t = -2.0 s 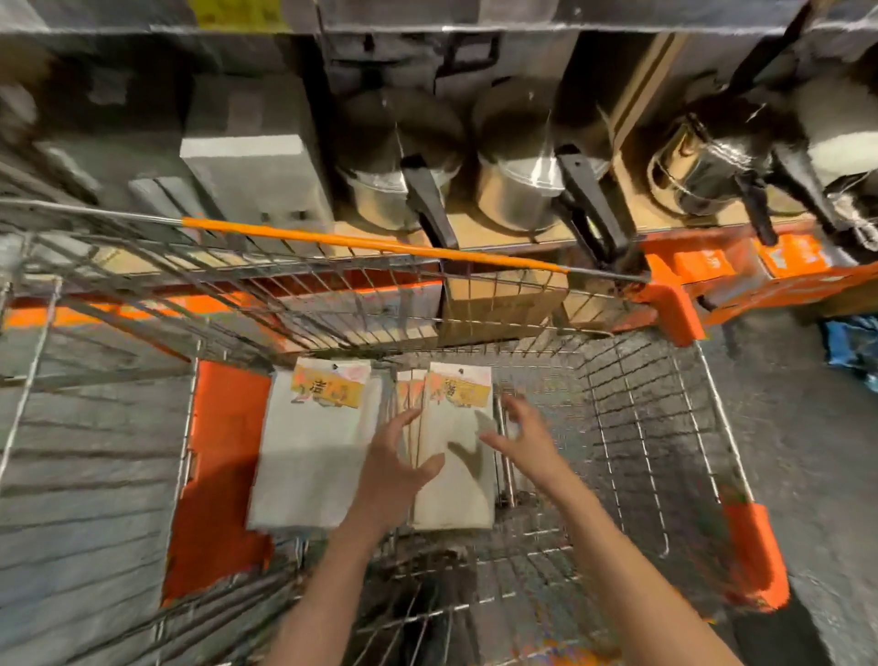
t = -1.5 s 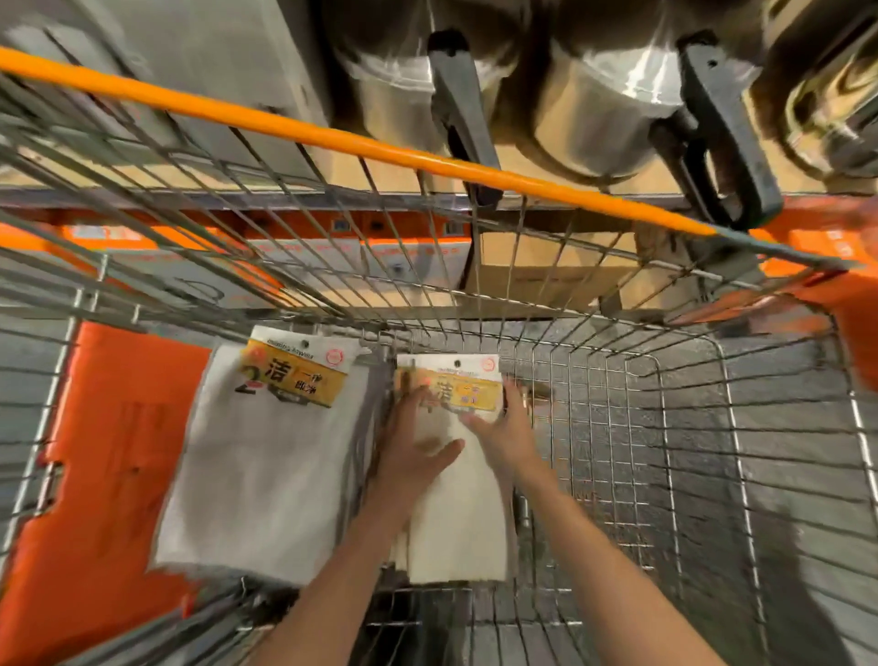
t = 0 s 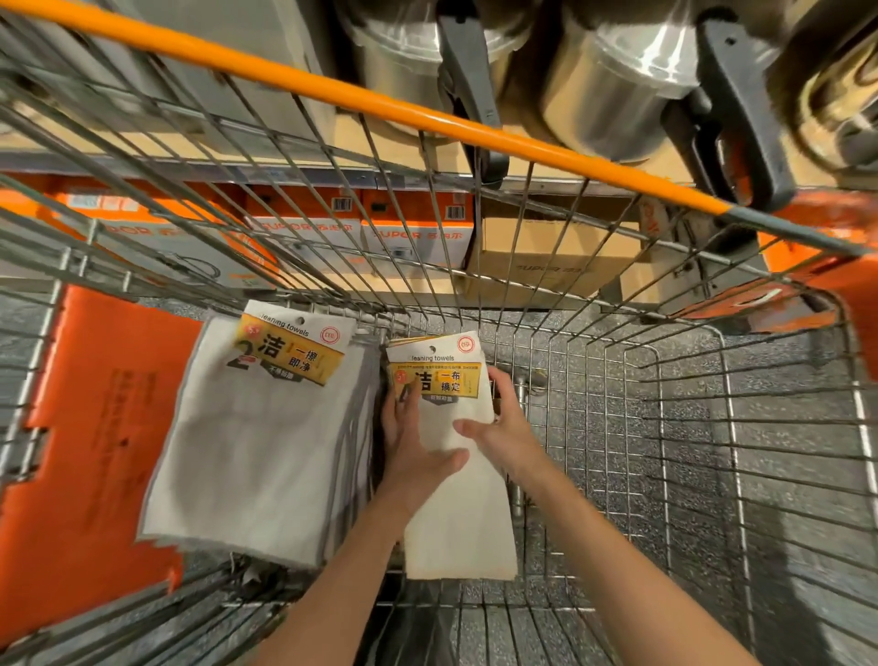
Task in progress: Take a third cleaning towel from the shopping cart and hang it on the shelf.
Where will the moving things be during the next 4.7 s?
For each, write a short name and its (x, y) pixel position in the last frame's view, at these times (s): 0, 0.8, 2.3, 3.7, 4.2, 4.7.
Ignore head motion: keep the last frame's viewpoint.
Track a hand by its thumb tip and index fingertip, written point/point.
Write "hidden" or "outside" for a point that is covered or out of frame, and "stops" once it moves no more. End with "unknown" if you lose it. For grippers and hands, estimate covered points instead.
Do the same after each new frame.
cream cleaning towel pack: (454, 460) outside hidden hidden hidden hidden
left hand: (470, 453)/(421, 375) (475, 657)/(240, 373) unknown
right hand: (457, 428)/(474, 371) (537, 605)/(649, 255) unknown

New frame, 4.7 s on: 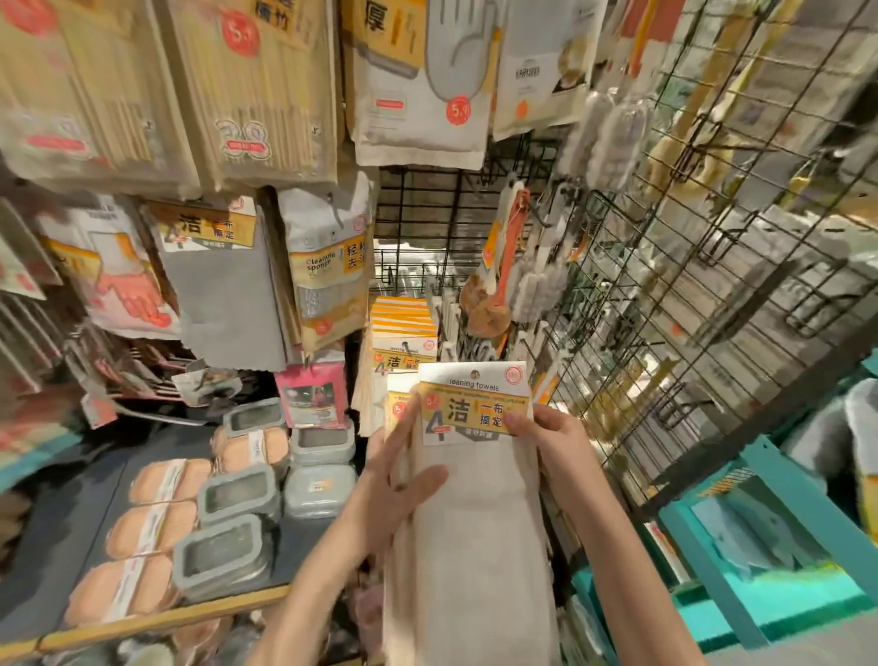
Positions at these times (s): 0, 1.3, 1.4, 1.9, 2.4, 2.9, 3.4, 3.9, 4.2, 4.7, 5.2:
cream cleaning towel pack: (480, 522) (419, 454) (416, 446) (414, 422) (409, 398) (405, 389) (411, 390) hidden hidden hidden hidden
cream cleaning towel pack: hidden (332, 493) (322, 500) (320, 500) (324, 491) (339, 479) (375, 464) (391, 464) (394, 466) (407, 460) (408, 446)
cream cleaning towel pack: hidden hidden hidden hidden hidden hidden hidden hidden hidden (339, 457) (310, 466)
left hand: (448, 468)/(417, 391) (313, 476)/(270, 408) (301, 482)/(258, 415) (298, 492)/(246, 427) (307, 486)/(252, 423) (312, 468)/(270, 409) (342, 448)/(288, 388) (360, 440)/(301, 379) (370, 445)/(310, 385) (332, 425)/(294, 379) (268, 448)/(230, 398)
right hand: (503, 415)/(495, 407) (429, 369)/(431, 356) (425, 366)/(427, 351) (427, 363)/(427, 350) (417, 352)/(437, 353) (417, 344)/(436, 346) (392, 355)/(391, 344) (379, 368)/(385, 343) (386, 368)/(400, 346) (415, 357)/(428, 339) (426, 364)/(434, 348)

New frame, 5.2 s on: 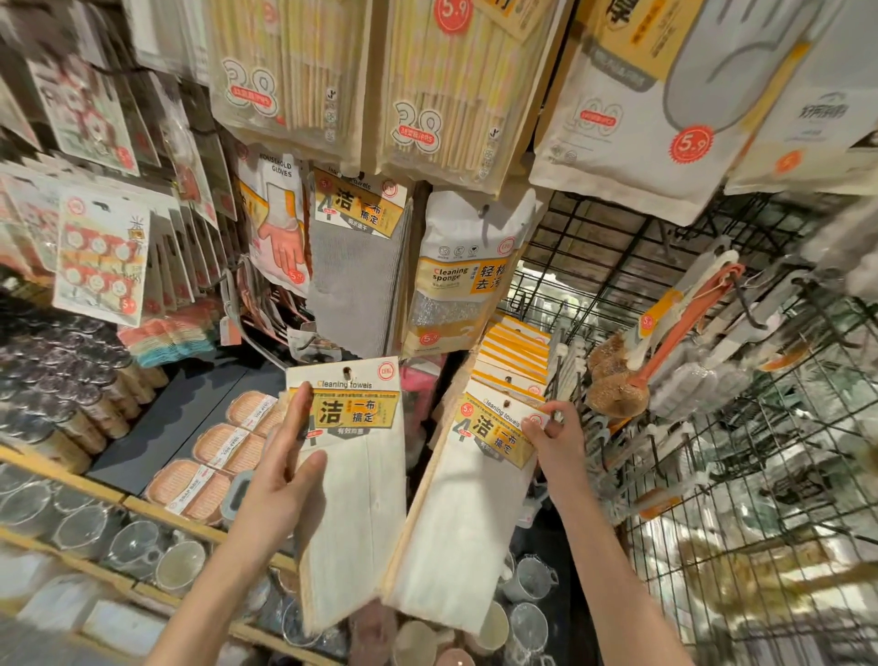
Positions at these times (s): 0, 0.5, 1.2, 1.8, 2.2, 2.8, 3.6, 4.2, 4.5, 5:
cream cleaning towel pack: (464, 508) (483, 462) (489, 441) (493, 442) hidden hidden hidden hidden hidden hidden
cream cleaning towel pack: (351, 492) (341, 498) (377, 504) (405, 502) (447, 506) (483, 481) (493, 447) (494, 447) (495, 434) (493, 413)
left hand: (322, 450)/(306, 388) (309, 459)/(292, 395) (349, 463)/(337, 398) (382, 456)/(373, 393) (426, 458)/(421, 394) (470, 447)/(470, 381) (482, 431)/(462, 382) (486, 442)/(482, 377) (492, 433)/(481, 367) (489, 420)/(491, 353)
right hand: (521, 425)/(537, 412) (524, 414)/(534, 402) (526, 394)/(543, 385) (520, 400)/(540, 387) (492, 415)/(502, 396) (527, 417)/(542, 401) (536, 410)/(548, 405) (510, 447)/(533, 395) (510, 432)/(530, 385) (492, 413)/(520, 369)

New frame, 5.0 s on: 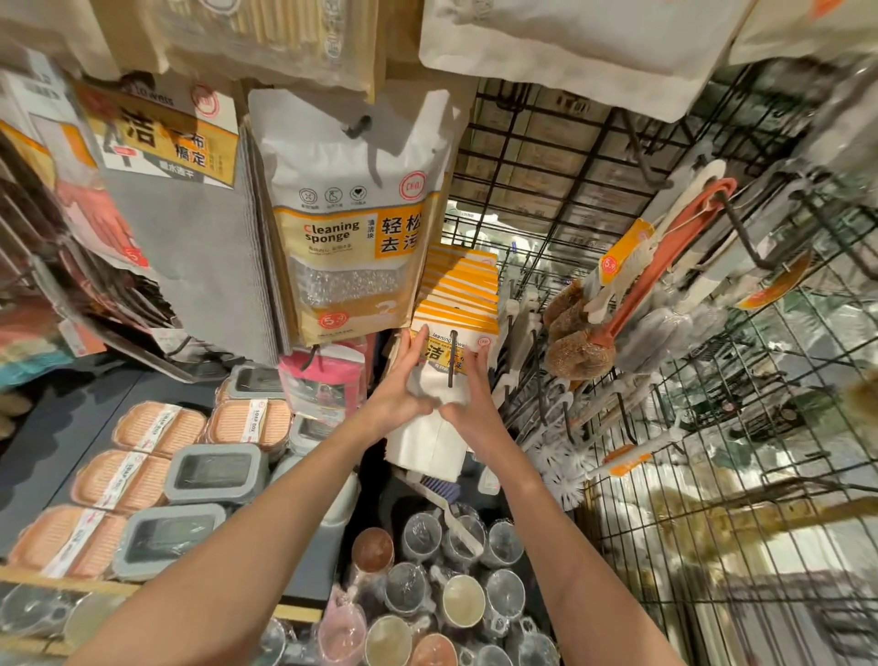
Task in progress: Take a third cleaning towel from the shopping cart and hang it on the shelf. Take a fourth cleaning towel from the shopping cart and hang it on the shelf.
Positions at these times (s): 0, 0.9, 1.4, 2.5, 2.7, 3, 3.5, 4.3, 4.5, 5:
cream cleaning towel pack: (436, 400) (437, 418) (437, 418) hidden hidden hidden hidden hidden hidden hidden
left hand: (432, 408)/(426, 325) (435, 443)/(425, 380) outside/(151, 592) unknown
right hand: (434, 402)/(463, 341) (462, 439)/(486, 375) (303, 635)/(310, 519) unknown

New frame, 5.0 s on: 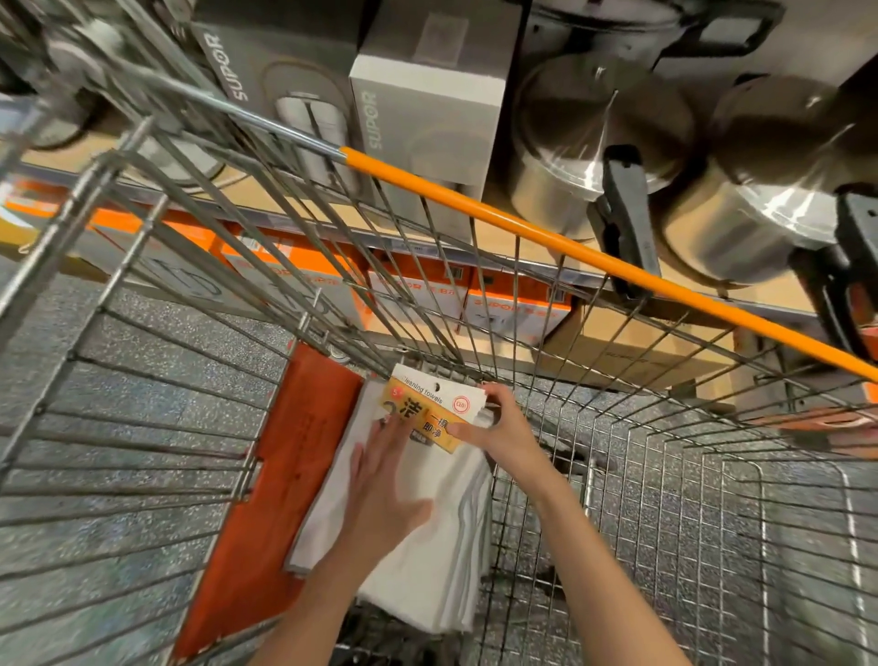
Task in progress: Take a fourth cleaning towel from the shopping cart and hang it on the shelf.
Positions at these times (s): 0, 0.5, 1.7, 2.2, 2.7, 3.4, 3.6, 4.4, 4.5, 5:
grey-edged white cleaning towel: (402, 500) (400, 496) (446, 513) (407, 521) (402, 512) (433, 541) (454, 592) hidden hidden hidden
left hand: (432, 496)/(409, 411) (428, 498)/(409, 412) (436, 459)/(404, 383) (400, 472)/(373, 409) (394, 469)/(365, 408) (409, 512)/(370, 404) (439, 572)/(375, 388) unknown
right hand: (446, 428)/(473, 394) (442, 435)/(474, 403) (492, 501)/(514, 429) (453, 431)/(488, 378) (448, 426)/(475, 380) (475, 522)/(495, 441) (521, 569)/(558, 470) unknown

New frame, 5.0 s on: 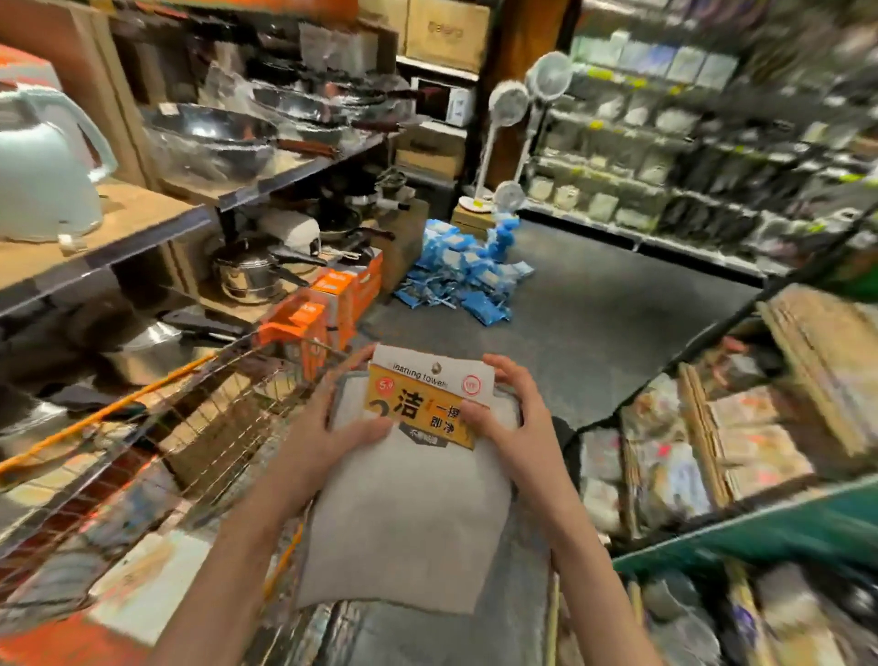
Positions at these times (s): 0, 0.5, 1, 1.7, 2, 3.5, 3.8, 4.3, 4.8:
grey-edged white cleaning towel: (412, 481) outside hidden hidden hidden hidden hidden hidden hidden
left hand: (394, 430)/(380, 364) outside unknown
right hand: (457, 407)/(477, 361) outside unknown

